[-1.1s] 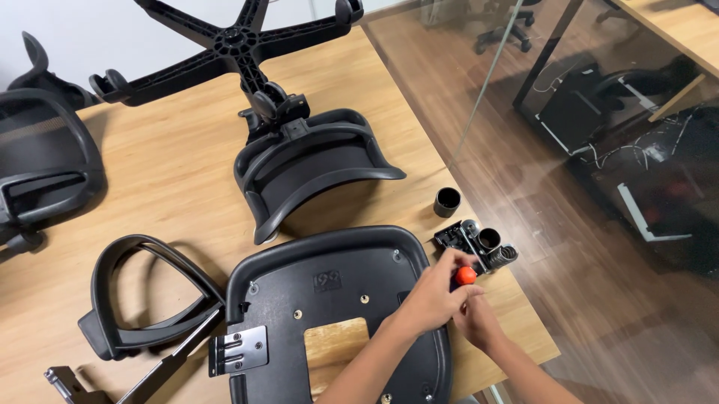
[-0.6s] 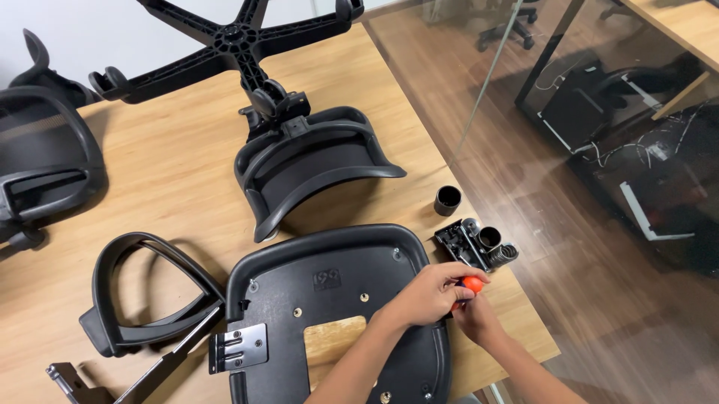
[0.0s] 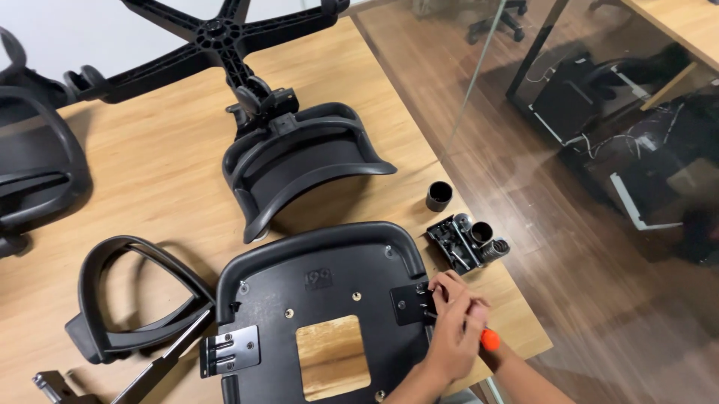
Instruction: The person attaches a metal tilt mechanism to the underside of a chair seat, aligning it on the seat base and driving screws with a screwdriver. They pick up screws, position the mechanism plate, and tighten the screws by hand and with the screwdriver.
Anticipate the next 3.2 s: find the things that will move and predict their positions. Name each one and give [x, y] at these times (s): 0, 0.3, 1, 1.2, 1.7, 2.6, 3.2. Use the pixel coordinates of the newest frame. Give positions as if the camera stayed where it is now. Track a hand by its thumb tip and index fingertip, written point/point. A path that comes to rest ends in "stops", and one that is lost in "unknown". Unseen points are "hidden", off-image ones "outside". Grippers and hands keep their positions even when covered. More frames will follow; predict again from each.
orange-handled screwdriver: [476, 333] [484, 340] [479, 305] [474, 302] [462, 296] [481, 322] [438, 295]
left hand: [476, 307]/[486, 307] [526, 366]/[507, 346] [490, 293]/[492, 295] [509, 305]/[496, 315] [481, 292]/[471, 299] [492, 331]/[490, 323] [453, 293]/[438, 287]
right hand: [438, 297]/[433, 287] [445, 296]/[445, 292] [449, 294]/[451, 297] [436, 293]/[441, 294] [449, 308]/[440, 290] [429, 314]/[429, 295] [444, 325]/[438, 307]

